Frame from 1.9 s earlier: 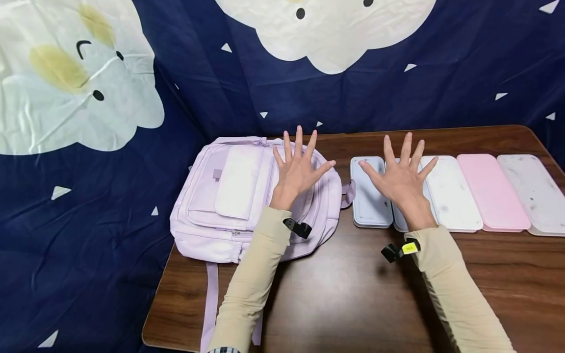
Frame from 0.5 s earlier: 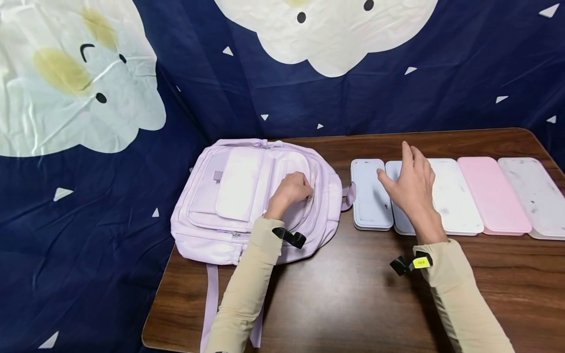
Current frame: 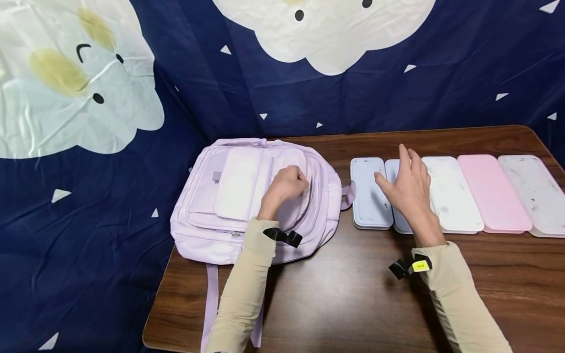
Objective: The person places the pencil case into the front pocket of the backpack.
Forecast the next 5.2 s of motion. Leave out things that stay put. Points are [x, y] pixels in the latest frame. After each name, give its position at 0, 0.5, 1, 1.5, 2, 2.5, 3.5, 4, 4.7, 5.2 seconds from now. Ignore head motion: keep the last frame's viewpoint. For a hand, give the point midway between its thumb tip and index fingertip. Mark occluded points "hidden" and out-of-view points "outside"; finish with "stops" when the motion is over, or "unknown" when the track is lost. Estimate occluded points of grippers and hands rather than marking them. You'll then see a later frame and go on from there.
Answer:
light blue pencil case: [371, 193] [371, 193] [371, 193] [371, 193] [368, 192] [368, 191] [372, 173] [366, 166] [323, 179] [299, 191]
left hand: [296, 185] [276, 167] [254, 154] [245, 149] stops
right hand: [384, 158] [382, 162] [380, 171] [369, 188] [360, 194] [351, 204] [365, 190] [363, 184] [325, 197] [301, 205]

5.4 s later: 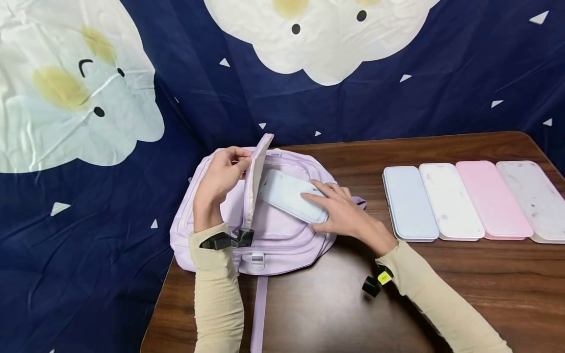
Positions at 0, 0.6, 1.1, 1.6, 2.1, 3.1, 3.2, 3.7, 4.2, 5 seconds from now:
light blue pencil case: [294, 196] [285, 187] [275, 182] [273, 182] [272, 182] [268, 184] stops
left hand: [243, 159] [246, 158] [246, 159] [247, 158] [246, 158] [249, 155] [250, 155] [228, 155] [216, 157] [208, 159]
right hand: [300, 209] [297, 192] [284, 186] [279, 183] [278, 182] [276, 181] [273, 181] [293, 170] [333, 167] [401, 201]

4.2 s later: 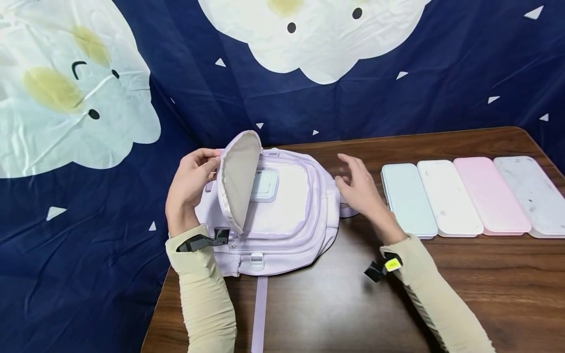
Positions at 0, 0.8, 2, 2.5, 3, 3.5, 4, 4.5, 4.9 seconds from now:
light blue pencil case: [409, 200] [409, 200] [401, 202] [398, 197] [378, 181] [331, 201] [306, 219] [288, 220] [284, 220]
right hand: [331, 166] [399, 199] [392, 219] [398, 214] [388, 197] [345, 213] [318, 226] [300, 225] [302, 225]

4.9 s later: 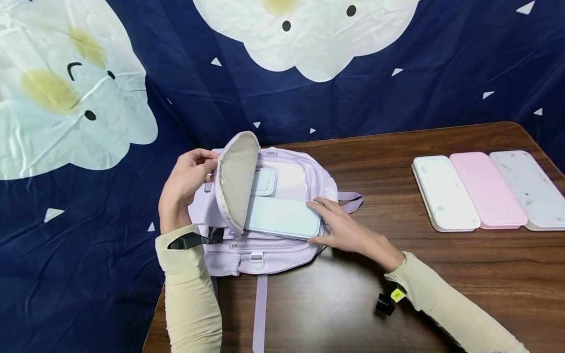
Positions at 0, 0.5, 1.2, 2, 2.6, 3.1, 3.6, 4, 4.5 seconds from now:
light blue pencil case: [282, 218] [268, 213] [262, 211] stops
right hand: [300, 222] [280, 213] [268, 209] [269, 202] [294, 187] [324, 178] [356, 173] [390, 171] [415, 173]

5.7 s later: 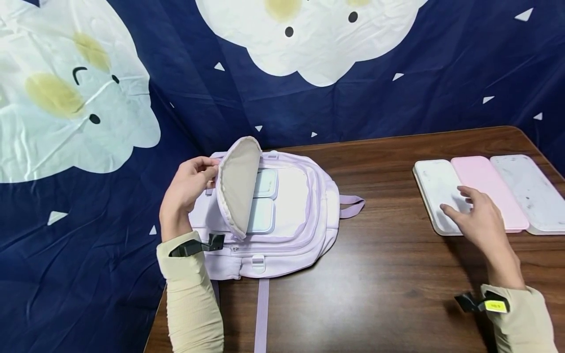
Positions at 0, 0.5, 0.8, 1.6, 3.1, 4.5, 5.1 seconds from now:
white pencil case: [445, 196] [445, 196] [445, 196] [443, 195] [438, 185] [399, 161] [371, 160]
right hand: [447, 197] [451, 205] [446, 209] [438, 219] [445, 206] [415, 181] [388, 178]

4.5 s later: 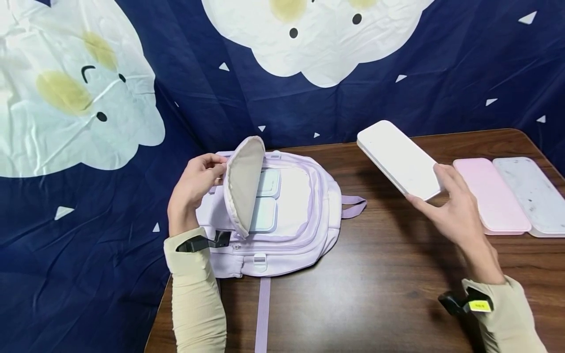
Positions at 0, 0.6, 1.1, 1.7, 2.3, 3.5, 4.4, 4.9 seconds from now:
white pencil case: [401, 161] [372, 160] [351, 164] [327, 173] [303, 185] [289, 179] [272, 176] [272, 176]
left hand: [218, 164] [223, 164] [226, 166] [229, 166] [231, 165] [241, 160] stops
right hand: [417, 182] [390, 178] [370, 180] [344, 183] [320, 191] [308, 179] [282, 174] [290, 177]

